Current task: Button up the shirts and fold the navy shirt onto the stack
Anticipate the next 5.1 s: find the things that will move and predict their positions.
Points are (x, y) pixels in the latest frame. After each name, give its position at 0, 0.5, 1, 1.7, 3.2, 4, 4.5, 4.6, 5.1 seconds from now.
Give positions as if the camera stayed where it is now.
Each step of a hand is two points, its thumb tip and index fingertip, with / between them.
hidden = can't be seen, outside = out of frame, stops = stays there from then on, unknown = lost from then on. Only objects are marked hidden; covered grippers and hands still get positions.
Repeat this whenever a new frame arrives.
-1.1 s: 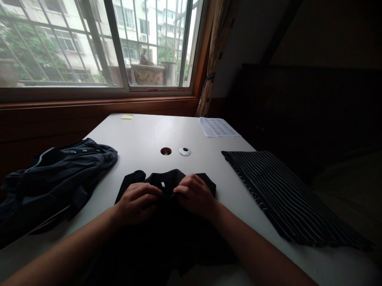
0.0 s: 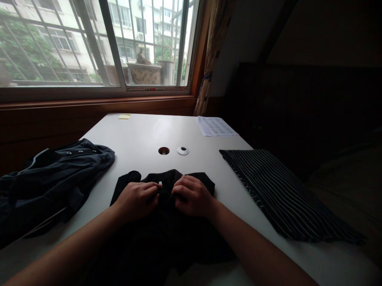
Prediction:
left hand: (156, 195)/(159, 195) (157, 197)/(159, 198) (157, 197)/(159, 198) (156, 193)/(156, 197) (158, 196)/(161, 198) (162, 196)/(167, 189) (156, 199)/(162, 196) stops
right hand: (177, 197)/(174, 196) (177, 198)/(173, 197) (176, 198)/(173, 197) (178, 194)/(174, 193) (173, 197)/(171, 196) (174, 190)/(170, 192) (175, 194)/(169, 197) (175, 195)/(168, 198) (169, 198)/(166, 197)

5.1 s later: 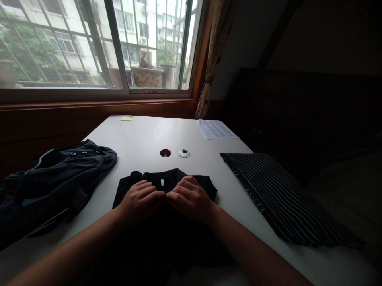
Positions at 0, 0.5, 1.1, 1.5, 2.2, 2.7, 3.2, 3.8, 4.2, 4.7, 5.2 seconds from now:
left hand: (160, 199)/(163, 196) (163, 197)/(163, 196) (163, 196)/(166, 193) (161, 201)/(164, 198) (162, 204)/(166, 201) (161, 204)/(166, 198) (159, 203)/(165, 200) (159, 204)/(163, 202) (158, 203)/(161, 202) (152, 190)/(152, 190) (153, 192)/(154, 191)
right hand: (172, 199)/(169, 199) (171, 194)/(170, 197) (175, 193)/(170, 193) (178, 196)/(172, 198) (176, 195)/(173, 196) (174, 195)/(173, 196) (172, 196)/(167, 194) (174, 197)/(169, 196) (175, 198)/(170, 197) (182, 194)/(178, 192) (175, 192)/(173, 185)

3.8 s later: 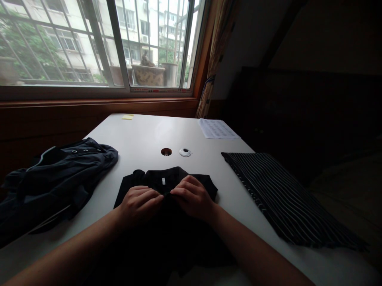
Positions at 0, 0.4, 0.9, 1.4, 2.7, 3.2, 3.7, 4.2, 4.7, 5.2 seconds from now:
left hand: (160, 203)/(164, 201) (159, 202)/(162, 201) (153, 188)/(153, 189) (154, 191)/(155, 189) (154, 189)/(155, 188) (154, 188)/(156, 187) (158, 186)/(161, 179) (159, 187)/(162, 186) (157, 186)/(155, 187) (156, 185)/(160, 182)
right hand: (175, 196)/(171, 195) (176, 197)/(171, 196) (183, 193)/(179, 191) (176, 191)/(174, 184) (181, 187)/(177, 186) (182, 187)/(179, 187) (190, 178)/(188, 176) (190, 175)/(191, 174) stops

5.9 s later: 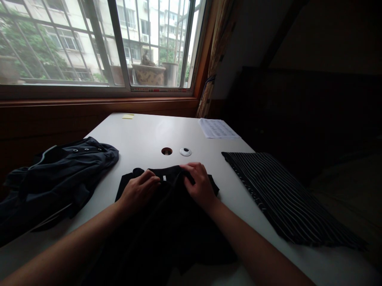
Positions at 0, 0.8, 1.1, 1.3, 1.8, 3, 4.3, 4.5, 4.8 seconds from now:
left hand: (158, 184)/(160, 183) (158, 183)/(161, 181) (164, 197)/(172, 186) (162, 196)/(168, 194) (159, 203)/(168, 200) (163, 202)/(172, 195) (163, 198)/(171, 192) (163, 201)/(170, 196) (162, 202)/(168, 201)
right hand: (186, 177)/(181, 167) (173, 196)/(171, 197) (175, 197)/(171, 198) (176, 196)/(172, 197) (181, 193)/(175, 197) (178, 204)/(173, 208) (176, 196)/(174, 198) (176, 197)/(172, 199) (176, 199)/(172, 201)

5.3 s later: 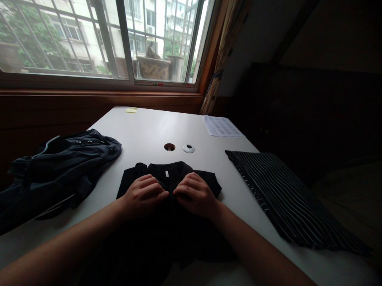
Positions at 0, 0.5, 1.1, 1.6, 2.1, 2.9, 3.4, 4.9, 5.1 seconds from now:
left hand: (164, 198)/(170, 196) (167, 196)/(169, 198) (165, 192)/(163, 195) (163, 193)/(165, 194) (163, 195)/(165, 195) (163, 192)/(166, 187) (164, 197)/(171, 189) (163, 193)/(168, 193) (163, 192)/(168, 191)
right hand: (177, 195)/(175, 196) (177, 195)/(174, 195) (170, 206)/(172, 195) (175, 194)/(172, 193) (174, 198)/(171, 198) (173, 196)/(171, 187) (177, 189)/(175, 187) (174, 194)/(171, 189) (172, 199)/(170, 189)

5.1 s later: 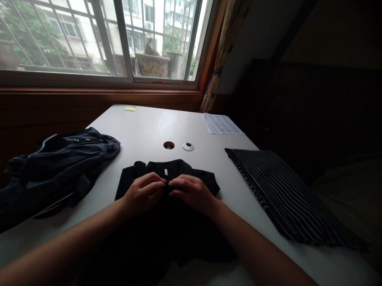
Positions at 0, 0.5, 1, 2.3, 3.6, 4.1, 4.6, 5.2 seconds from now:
right hand: (171, 197)/(169, 187) (174, 188)/(171, 185) (174, 188)/(172, 185) (174, 188)/(170, 184) (175, 187)/(171, 183) (176, 188)/(172, 185) (175, 191)/(171, 189) (174, 192)/(172, 189)

